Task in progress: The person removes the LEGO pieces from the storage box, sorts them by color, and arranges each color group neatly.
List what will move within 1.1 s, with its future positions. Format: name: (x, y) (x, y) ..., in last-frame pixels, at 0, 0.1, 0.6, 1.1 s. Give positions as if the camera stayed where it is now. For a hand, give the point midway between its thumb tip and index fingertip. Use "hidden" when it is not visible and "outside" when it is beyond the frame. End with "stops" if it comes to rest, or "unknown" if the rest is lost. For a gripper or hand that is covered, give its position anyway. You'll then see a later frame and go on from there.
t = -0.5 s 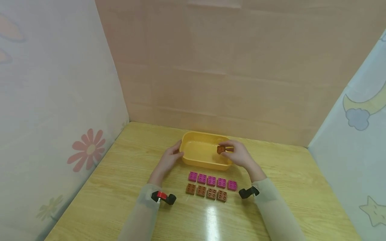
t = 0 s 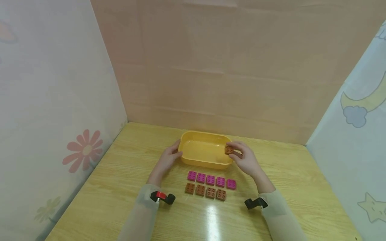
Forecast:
orange-brown LEGO brick: (229, 150) (231, 152) (241, 169) (235, 192)
right hand: (232, 150) (235, 152) (244, 172) (238, 196)

